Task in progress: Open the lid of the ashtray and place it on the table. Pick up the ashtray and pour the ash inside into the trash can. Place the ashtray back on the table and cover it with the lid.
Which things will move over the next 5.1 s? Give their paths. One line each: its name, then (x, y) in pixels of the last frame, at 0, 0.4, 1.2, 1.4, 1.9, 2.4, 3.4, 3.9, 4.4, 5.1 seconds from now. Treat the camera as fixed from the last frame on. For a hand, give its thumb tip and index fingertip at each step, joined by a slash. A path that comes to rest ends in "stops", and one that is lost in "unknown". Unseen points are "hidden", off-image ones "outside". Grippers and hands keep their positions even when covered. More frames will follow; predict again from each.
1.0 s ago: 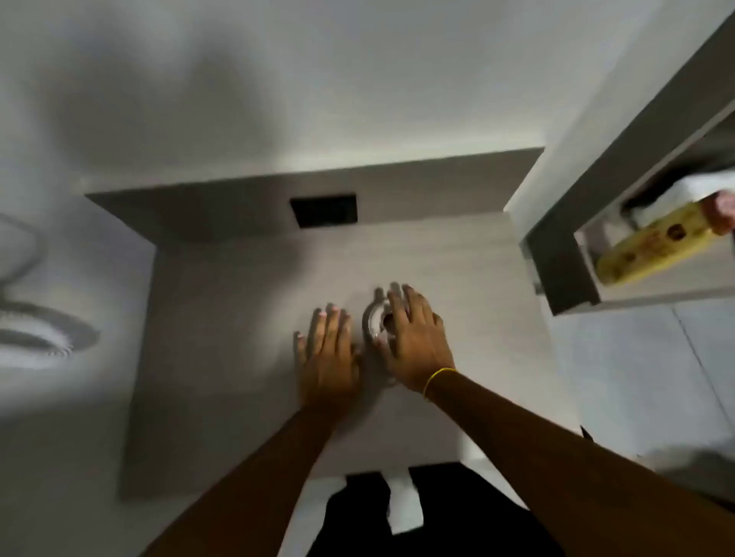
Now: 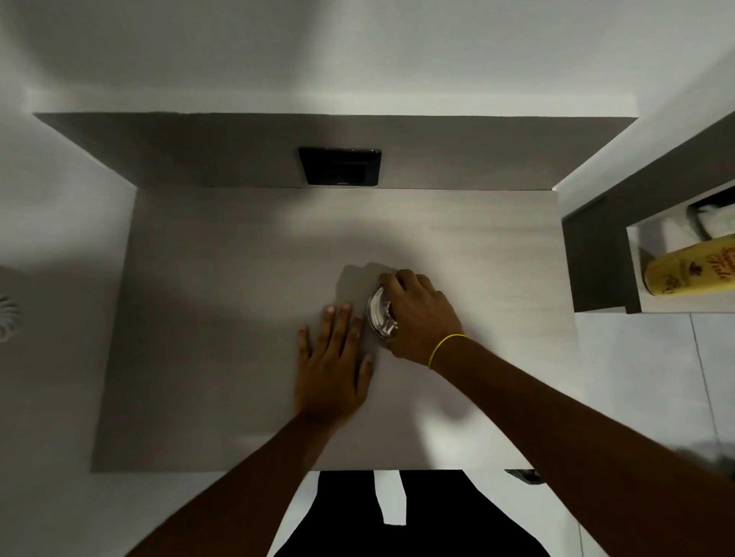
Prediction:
steel ashtray lid with center hole: (395, 312) (456, 302) (483, 303) stops
round steel ashtray bowl: hidden (397, 309) (399, 309) (404, 305) (649, 425) (610, 465) (563, 445) (558, 441) (611, 459) (485, 358)
left hand: (365, 354)/(353, 315) (364, 354)/(353, 316) (365, 354)/(351, 317) (362, 355)/(350, 319) (465, 412)/(486, 373) (472, 414)/(497, 375) (470, 416)/(482, 369) (482, 420)/(500, 382) (469, 414)/(493, 379) (428, 371)/(425, 329)
right hand: (384, 344)/(384, 279) (434, 333)/(450, 265) (413, 325)/(420, 299) (429, 323)/(425, 297) (639, 454)/(672, 436) (600, 462)/(628, 434) (569, 447)/(570, 422) (562, 446)/(561, 423) (612, 474)/(628, 475) (490, 373)/(512, 378)

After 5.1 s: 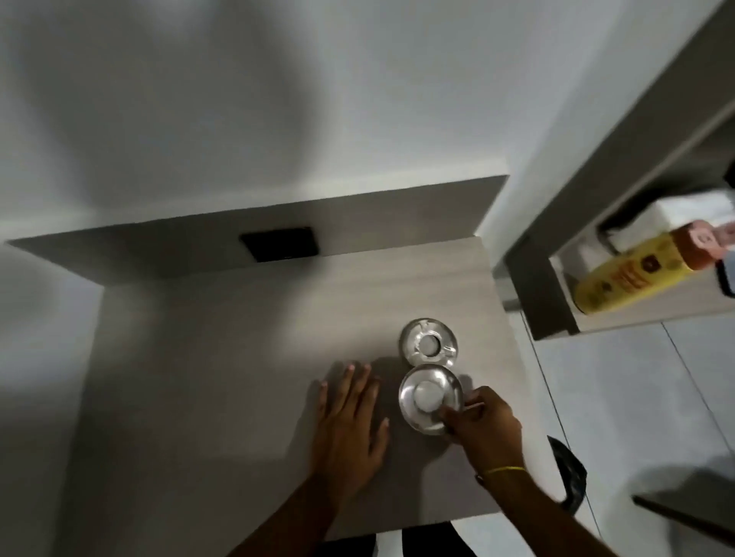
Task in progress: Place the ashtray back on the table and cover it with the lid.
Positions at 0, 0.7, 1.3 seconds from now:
steel ashtray lid with center hole: (428, 343) (424, 345) (392, 369)
round steel ashtray bowl: (430, 399) (357, 383) (357, 383)
left hand: (384, 421)/(376, 379) (312, 425)/(300, 388) (312, 424)/(299, 388)
right hand: (438, 412)/(459, 414) (409, 380)/(411, 335) (361, 396)/(380, 340)

